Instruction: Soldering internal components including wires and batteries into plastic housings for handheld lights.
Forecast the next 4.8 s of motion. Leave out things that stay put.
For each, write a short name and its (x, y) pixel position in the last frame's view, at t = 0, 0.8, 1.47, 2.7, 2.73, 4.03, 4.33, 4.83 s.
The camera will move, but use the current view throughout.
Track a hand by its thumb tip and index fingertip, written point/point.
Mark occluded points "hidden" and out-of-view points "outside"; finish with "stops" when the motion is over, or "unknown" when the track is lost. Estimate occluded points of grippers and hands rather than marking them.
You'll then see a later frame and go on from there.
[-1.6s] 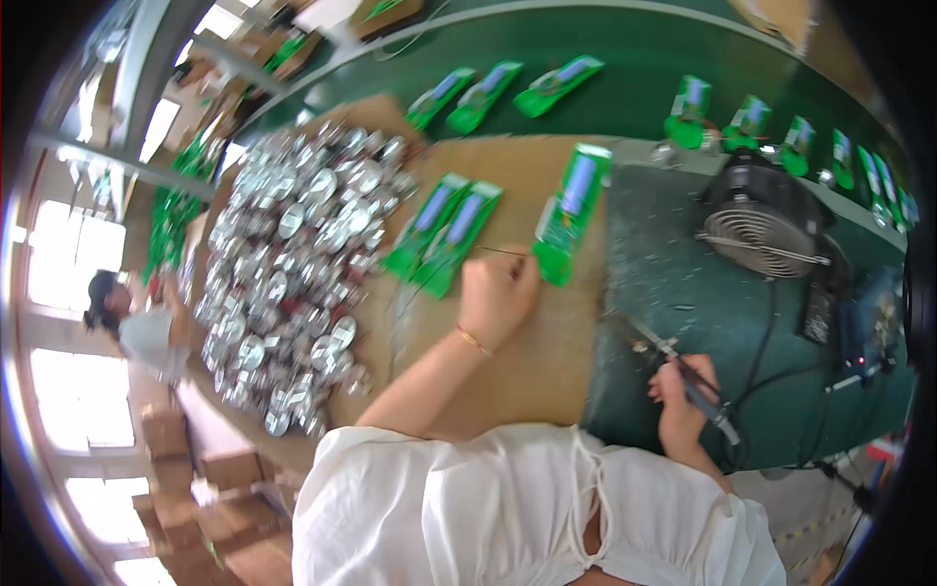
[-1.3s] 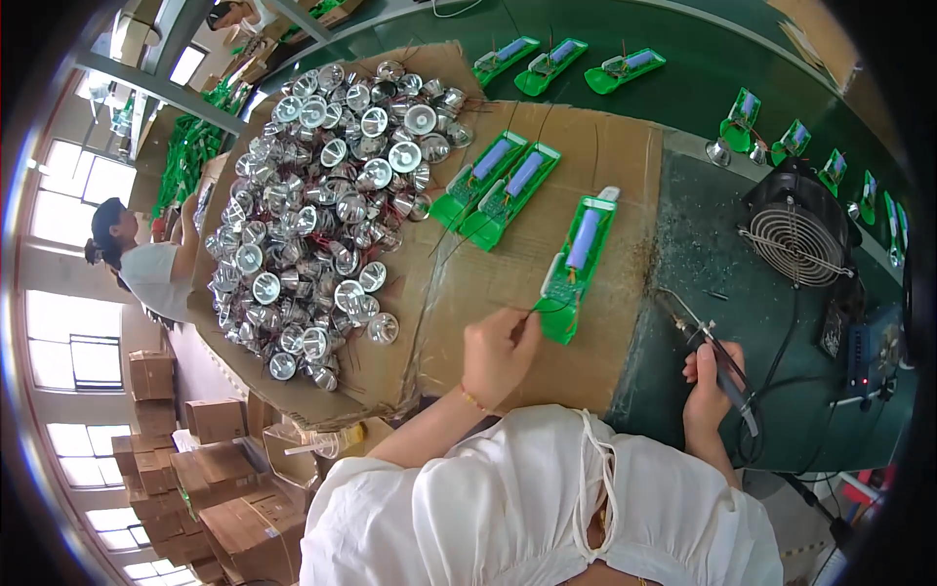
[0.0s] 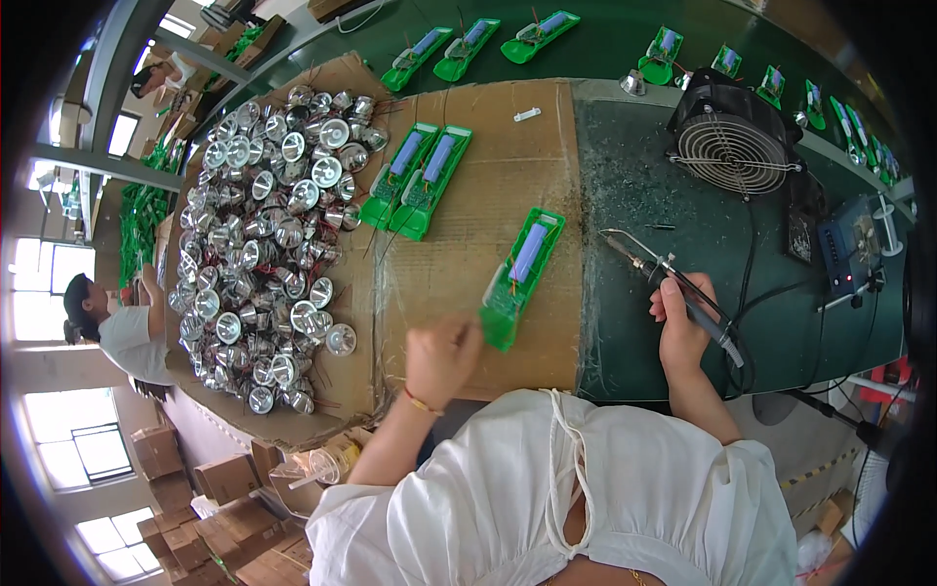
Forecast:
green housing with battery: (521, 275) (533, 285) (526, 279) (518, 310) (518, 310) (510, 312) (514, 287) (510, 255)
small white plastic piece: (527, 114) (539, 116) (554, 214) (552, 258) (551, 259) (556, 262) (526, 224) (518, 201)
left hand: (471, 319)/(468, 321) (534, 122)/(527, 116) (534, 205)/(535, 200) (539, 247)/(538, 241) (540, 244)/(537, 239) (539, 247)/(534, 242) (510, 215)/(502, 215) (507, 191)/(506, 181)

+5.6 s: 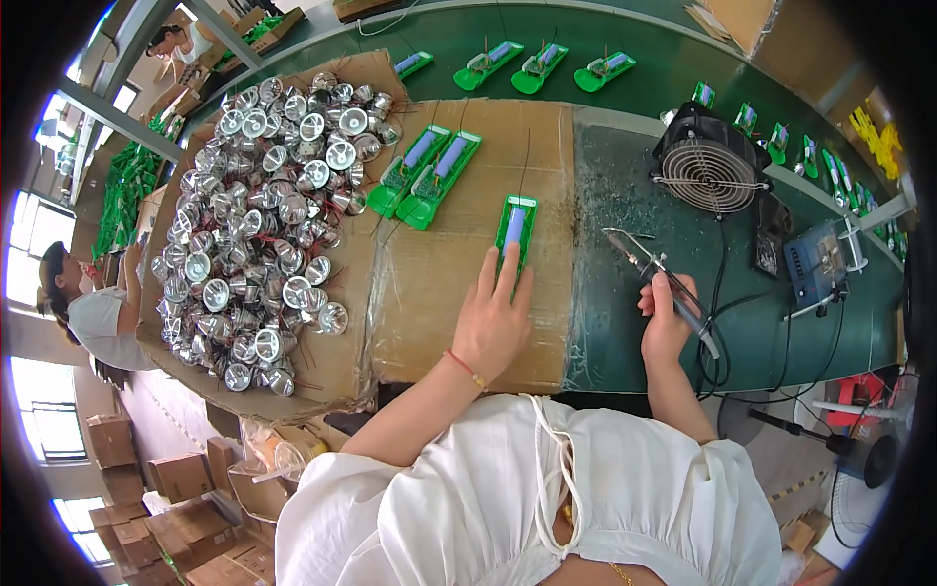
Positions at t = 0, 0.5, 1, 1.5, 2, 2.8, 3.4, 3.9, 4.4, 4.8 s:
soldering iron: (674, 297) (676, 295) (669, 293) (671, 298) (612, 342) (608, 338) (613, 335) (614, 330) (628, 332) (617, 334)
silver reflector with wires: (332, 318) (341, 315) (392, 304) (436, 321) (483, 338) (493, 341) stops
left hand: (518, 306)/(524, 270) (376, 309)/(342, 298) (407, 301)/(387, 295) (424, 279)/(418, 270) (477, 296)/(471, 292) (506, 304)/(499, 304) (503, 300)/(495, 304) stops
right hand: (660, 272)/(659, 279) (667, 276)/(662, 283) (662, 275)/(659, 281) (660, 277)/(658, 281) (587, 338)/(600, 320) (586, 330)/(598, 325) (593, 327)/(603, 322) (582, 316)/(592, 315) (602, 320)/(610, 315) (590, 324)/(600, 321)

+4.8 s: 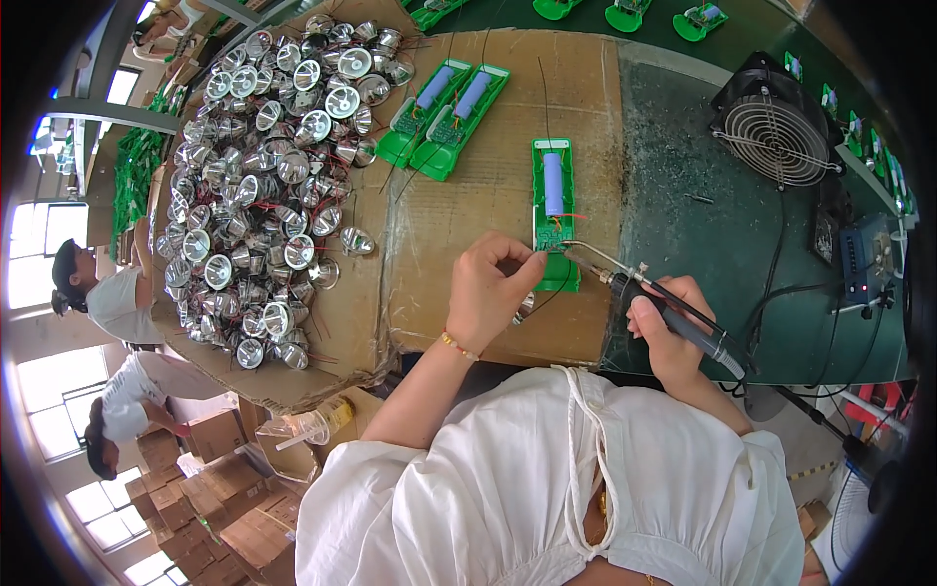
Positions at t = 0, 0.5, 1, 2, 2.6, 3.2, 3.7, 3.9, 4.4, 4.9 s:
soldering iron: (666, 312) (676, 312) (716, 301) (706, 295) (705, 282) (708, 280) (695, 286) (697, 279) (699, 282) (719, 265)
green housing with battery: (553, 212) (553, 212) (553, 212) outside outside stops
silver reflector with wires: (523, 306) (523, 305) outside stops
pair of green housings with batteries: (593, 10) (593, 10) (593, 10) (593, 10) (591, 82) (494, 82) stops
green housing with battery: (700, 21) (700, 21) (700, 21) (700, 21) (700, 21) (700, 21) (700, 21) (731, 42) (687, 70) (555, 224)
left hand: (539, 253)/(529, 261) (539, 252)/(528, 260) (529, 259)/(517, 258) outside (582, 96)/(576, 94) (540, 63)/(526, 27) (710, 52)/(693, 53) (718, 46)/(692, 39) (653, 69)/(638, 70) (516, 273)/(505, 289)
right hand: (637, 297)/(648, 293) (651, 297)/(661, 290) (694, 279)/(703, 277) (679, 281)/(692, 279) (683, 261)/(688, 262) (680, 254)/(686, 257) (671, 264)/(678, 264) (673, 258)/(679, 260) (673, 256)/(679, 258) (696, 239)/(699, 243)

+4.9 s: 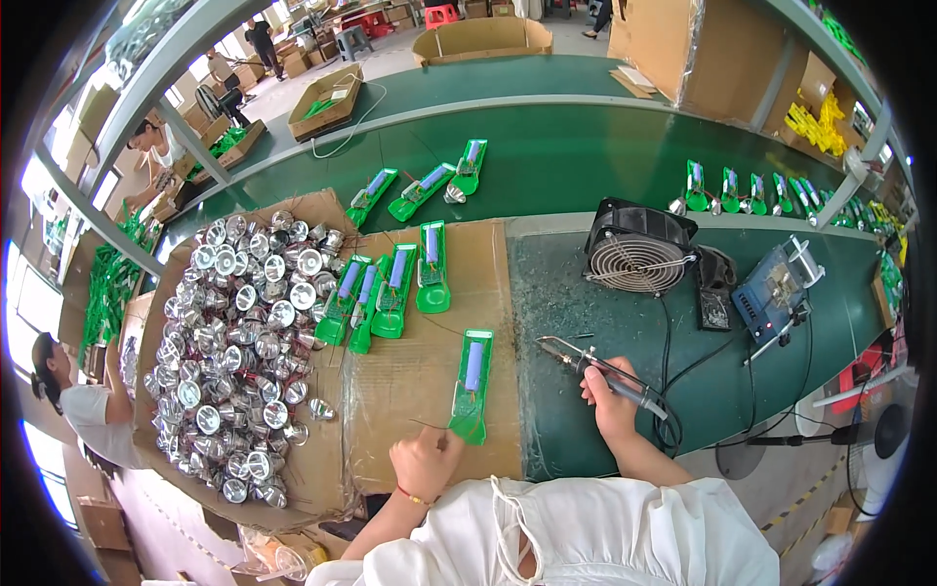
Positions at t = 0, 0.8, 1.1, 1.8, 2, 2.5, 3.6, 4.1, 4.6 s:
soldering iron: (615, 381) (621, 378) (618, 377) (587, 425) (574, 443) (566, 438) (578, 437) (575, 436) (561, 438)
silver reflector with wires: (321, 409) (357, 428) (371, 435) (434, 427) (433, 427) (442, 426) hidden (408, 422) (426, 421)
silver reflector with wires: hidden (322, 385) (351, 378) stops
left hand: (448, 427)/(441, 440) (366, 403)/(348, 383) (392, 437)/(387, 419) (437, 407)/(436, 401) (453, 413)/(449, 414) (462, 412)/(455, 416) (445, 419)/(438, 418) (425, 407)/(420, 405) (447, 410)/(442, 407)
right hand: (589, 368)/(594, 369) (598, 362)/(604, 364) (599, 365)/(605, 368) (561, 417)/(569, 407) (550, 436)/(559, 427) (534, 430)/(546, 424) (557, 428)/(564, 421) (554, 428)/(562, 423) (532, 431)/(543, 425)

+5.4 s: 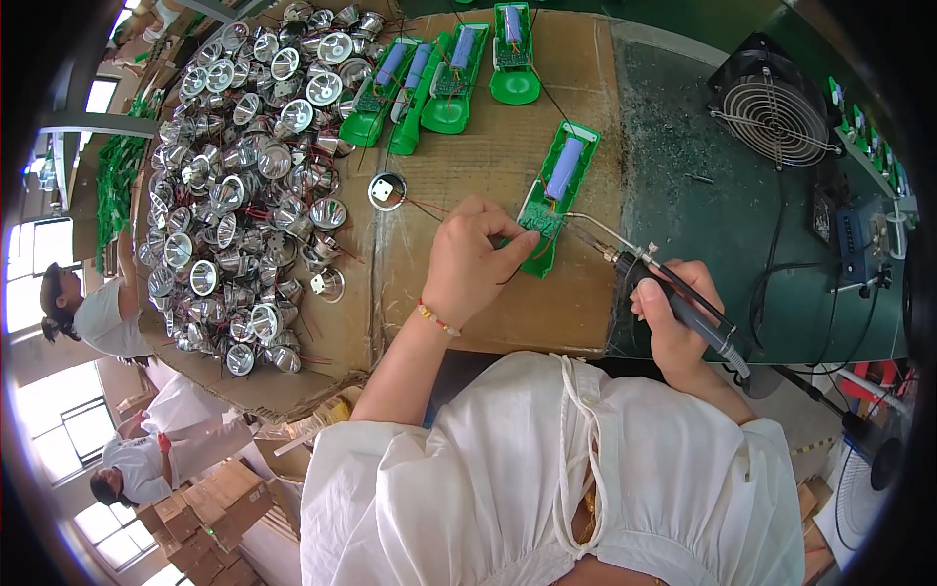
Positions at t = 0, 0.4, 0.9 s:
soldering iron: (671, 302) (699, 292) (716, 285)
green housing with battery: (555, 196) (553, 195) (646, 50)
silver reflector with wires: (489, 261) (489, 267) (606, 106)
left hand: (533, 235)/(520, 234) (516, 231)/(507, 229) (620, 57)/(610, 62)
right hand: (645, 282)/(654, 275) (680, 271)/(688, 265) (689, 264)/(699, 262)

